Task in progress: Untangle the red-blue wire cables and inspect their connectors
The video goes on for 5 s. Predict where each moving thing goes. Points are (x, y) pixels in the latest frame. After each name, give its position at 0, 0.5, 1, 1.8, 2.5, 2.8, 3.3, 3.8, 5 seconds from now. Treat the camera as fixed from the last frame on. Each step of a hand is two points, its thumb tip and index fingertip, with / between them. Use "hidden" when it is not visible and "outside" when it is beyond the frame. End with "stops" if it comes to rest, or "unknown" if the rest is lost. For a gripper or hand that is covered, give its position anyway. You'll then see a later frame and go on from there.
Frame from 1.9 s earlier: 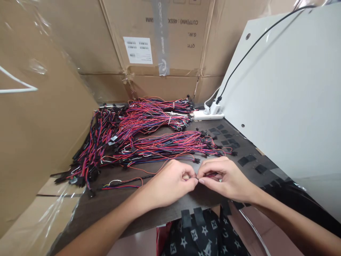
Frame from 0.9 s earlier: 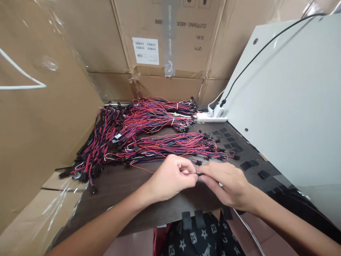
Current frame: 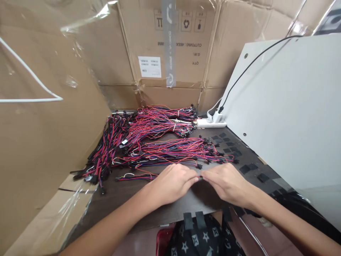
red-blue wire cable with black connectors: (184, 178) (169, 170) hidden hidden hidden hidden hidden hidden hidden
red-blue wire cable with black connectors: hidden hidden hidden hidden (92, 135) (137, 138) (178, 163) (180, 172) (172, 167)
left hand: (197, 178)/(191, 185) (163, 172)/(166, 182) (96, 134)/(101, 136) (94, 146)/(94, 148) (101, 131)/(100, 133) (136, 142)/(137, 152) (179, 166)/(180, 171) (179, 172)/(178, 181) (172, 167)/(172, 174)
right hand: (211, 175)/(210, 183) (208, 150)/(206, 155) (182, 135)/(178, 136) (187, 153)/(183, 156) (185, 151)/(179, 153) (178, 138)/(167, 127) (206, 158)/(200, 161) (217, 167)/(215, 174) (209, 221)/(201, 211)

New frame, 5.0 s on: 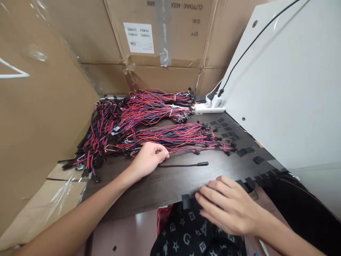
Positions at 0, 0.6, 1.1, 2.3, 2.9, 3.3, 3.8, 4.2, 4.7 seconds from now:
red-blue wire cable with black connectors: (168, 154) (169, 158) (167, 158) (166, 163) (167, 162) (165, 161) (168, 159) stops
left hand: (167, 154)/(168, 160) (167, 160)/(167, 167) (165, 160)/(167, 152) (166, 165)/(163, 156) (163, 164)/(168, 161) (163, 165)/(167, 167) (168, 164)/(166, 162) (172, 163)/(167, 163) (172, 161)/(167, 163)
right hand: (205, 201)/(197, 193) (176, 151)/(174, 156) (174, 150)/(173, 155) (174, 157)/(164, 153) (170, 160)/(162, 151) (170, 162)/(165, 153) (173, 160)/(177, 163) (173, 159)/(177, 161) (173, 160)/(173, 159)

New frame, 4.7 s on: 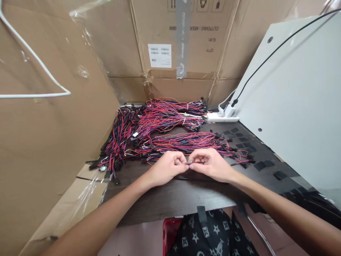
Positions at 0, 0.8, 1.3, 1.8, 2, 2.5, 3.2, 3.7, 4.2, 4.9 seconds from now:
red-blue wire cable with black connectors: (186, 165) (187, 164) (184, 158) (180, 158) (184, 159) (187, 165) (183, 157) (184, 158) (184, 164) (186, 162)
small black tape strip: (189, 163) (191, 163) (185, 157) (183, 156) (186, 158) (188, 165) (184, 155) (185, 157) (186, 163) (189, 161)
left hand: (189, 168)/(184, 169) (188, 168)/(184, 169) (180, 160)/(182, 163) (184, 161)/(183, 156) (186, 163)/(187, 165) (189, 169)/(188, 171) (180, 161)/(183, 164) (181, 159)/(183, 165) (185, 165)/(186, 167) (188, 163)/(188, 166)
right hand: (190, 167)/(189, 166) (194, 165)/(190, 162) (184, 158)/(189, 160) (185, 156)/(186, 159) (189, 159)/(186, 162) (195, 171)/(191, 169) (191, 154)/(186, 157) (185, 160)/(189, 163) (190, 161)/(191, 165) (194, 164)/(191, 165)

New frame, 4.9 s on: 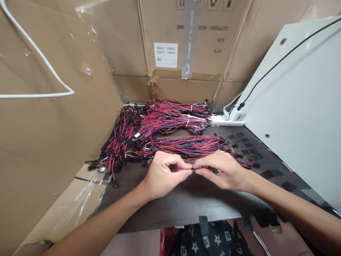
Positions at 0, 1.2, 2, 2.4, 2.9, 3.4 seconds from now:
red-blue wire cable with black connectors: (190, 168) (187, 167) (185, 164) (184, 166) (181, 161) (180, 166)
left hand: (192, 169)/(192, 173) (187, 167)/(185, 170) (183, 160)/(178, 170) (184, 167)/(180, 172) (181, 158)/(175, 166) (179, 167)/(176, 173)
right hand: (198, 171)/(194, 172) (233, 167)/(236, 176) (240, 177)/(248, 188) (242, 176)/(242, 183) (232, 171)/(232, 177) (214, 181)/(212, 177)

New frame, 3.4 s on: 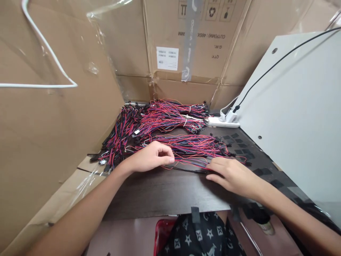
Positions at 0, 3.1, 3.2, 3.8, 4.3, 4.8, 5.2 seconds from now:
left hand: (175, 161)/(172, 166) (159, 137)/(160, 136) (150, 137)/(155, 132) (136, 132)/(140, 131) (138, 130)/(136, 131) (132, 129)/(135, 128) (131, 128)/(133, 129)
right hand: (207, 176)/(206, 173) (173, 234)/(175, 235) (176, 211)/(175, 215) (150, 140)/(148, 144) (140, 148)/(138, 148) (151, 134)/(149, 133) (152, 125)/(153, 124)

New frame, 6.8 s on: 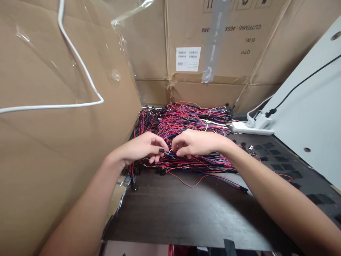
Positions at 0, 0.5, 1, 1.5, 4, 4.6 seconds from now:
red-blue wire cable with black connectors: (201, 156) (202, 156) hidden hidden hidden (259, 198)
left hand: (165, 153)/(168, 153) (162, 148)/(163, 149) (159, 155)/(162, 155) (160, 159)/(164, 147) (209, 163)/(207, 140) (209, 152)/(211, 154)
right hand: (179, 154)/(176, 155) (180, 160)/(184, 157) (179, 146)/(176, 147) (177, 142)/(177, 144) unknown

